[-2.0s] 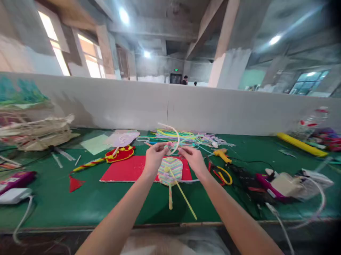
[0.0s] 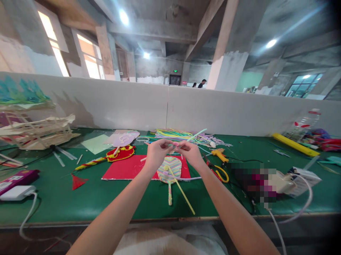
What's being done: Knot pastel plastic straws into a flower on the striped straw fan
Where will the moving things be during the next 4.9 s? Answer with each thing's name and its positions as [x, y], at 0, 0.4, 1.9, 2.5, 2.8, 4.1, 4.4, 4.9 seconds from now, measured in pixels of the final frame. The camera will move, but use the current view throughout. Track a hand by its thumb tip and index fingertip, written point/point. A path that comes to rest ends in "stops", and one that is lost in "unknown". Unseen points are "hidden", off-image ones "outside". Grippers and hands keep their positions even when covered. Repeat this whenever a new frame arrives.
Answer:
left hand: [174, 147]/[174, 145] [178, 147]/[179, 147] [178, 144]/[176, 142] [178, 143]/[176, 144] [177, 145]/[175, 144] [178, 148]/[178, 148] [179, 148]/[178, 149] [180, 151]/[176, 154]
right hand: [175, 149]/[176, 147] [176, 152]/[178, 151] [180, 144]/[181, 147] [181, 146]/[181, 147] [179, 148]/[179, 147] [183, 147]/[183, 149] [183, 149]/[182, 147] [180, 151]/[179, 151]

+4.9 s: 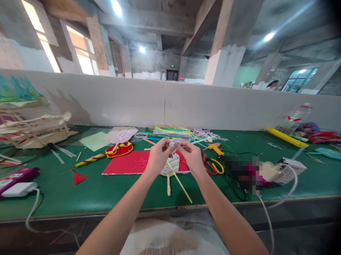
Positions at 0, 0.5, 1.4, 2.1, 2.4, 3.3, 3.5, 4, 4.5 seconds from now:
right hand: [177, 145]/[176, 145] [180, 145]/[179, 145] [189, 150]/[187, 142] [178, 153]/[176, 155] [177, 152]/[174, 151] [176, 149]/[175, 157] [175, 147]/[175, 153] [175, 151]/[175, 146] [177, 151]/[174, 153]

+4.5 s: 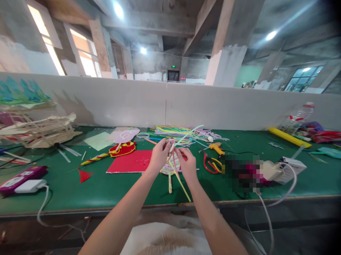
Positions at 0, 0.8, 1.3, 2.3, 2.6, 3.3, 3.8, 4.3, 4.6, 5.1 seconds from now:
knotted bunch of pastel straws: [172, 145] [176, 145] [172, 136] [173, 141] [173, 141] [175, 142] [173, 145] stops
left hand: [174, 142]/[171, 149] [176, 145]/[175, 151] [170, 131]/[170, 138] [173, 138]/[173, 142] [173, 141]/[174, 145] [174, 142]/[175, 145] [173, 140]/[173, 145] [172, 140]/[172, 145] [173, 141]/[173, 145] [174, 143]/[173, 147]
right hand: [178, 150]/[175, 152] [179, 147]/[178, 154] [179, 144]/[174, 143] [176, 143]/[173, 145] [175, 142]/[173, 146] [176, 143]/[175, 150] [176, 144]/[175, 150] [175, 146]/[174, 152] stops

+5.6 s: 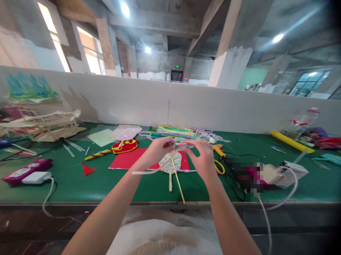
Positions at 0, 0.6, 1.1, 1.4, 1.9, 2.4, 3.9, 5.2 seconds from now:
left hand: [176, 146]/[175, 149] [177, 145]/[177, 145] [177, 145]/[174, 147] [178, 146]/[175, 148] [174, 139]/[176, 145] [178, 152]/[178, 153] [176, 144]/[175, 145] [176, 152]/[174, 153]
right hand: [184, 148]/[185, 144] [182, 148]/[183, 151] [180, 150]/[180, 149] [181, 149]/[182, 153] [181, 149]/[181, 153] [182, 148]/[180, 150] stops

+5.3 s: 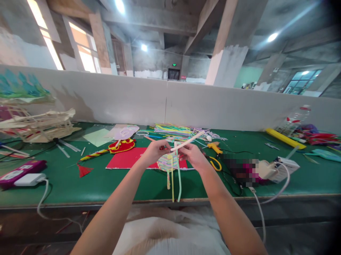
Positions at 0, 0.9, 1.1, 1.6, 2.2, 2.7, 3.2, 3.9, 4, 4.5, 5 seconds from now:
left hand: [172, 151]/[170, 152] [173, 151]/[170, 152] [174, 150]/[170, 152] [173, 149]/[171, 152] [173, 147]/[170, 152] [171, 151]/[171, 154] [174, 147]/[173, 149] [174, 144]/[171, 145] [173, 147]/[170, 148] stops
right hand: [178, 147]/[176, 147] [176, 149]/[176, 147] [177, 148]/[176, 146] [178, 148]/[180, 148] [177, 149]/[179, 150] [175, 150]/[178, 150] [173, 151]/[176, 151] [172, 147]/[176, 146] [171, 151]/[174, 149] stops

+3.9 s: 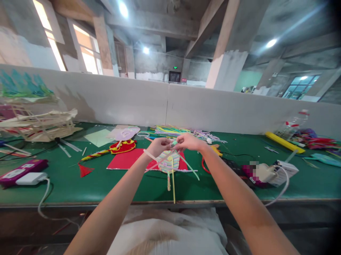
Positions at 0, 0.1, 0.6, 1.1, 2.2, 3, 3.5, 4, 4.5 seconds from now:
knotted bunch of pastel straws: [174, 144] [173, 147] [172, 150] stops
left hand: [175, 146]/[172, 146] [174, 149]/[171, 150] [171, 150]/[169, 151] [171, 150]/[171, 152] [170, 149]/[168, 152] [170, 151]/[168, 154] [174, 151]/[168, 155] [174, 151]/[168, 155] [174, 155]/[168, 156]
right hand: [173, 149]/[177, 147] [172, 152]/[175, 150] [173, 151]/[174, 152] [171, 152]/[174, 153] [173, 154]/[173, 155] [174, 154]/[173, 150] [174, 153]/[174, 153] stops

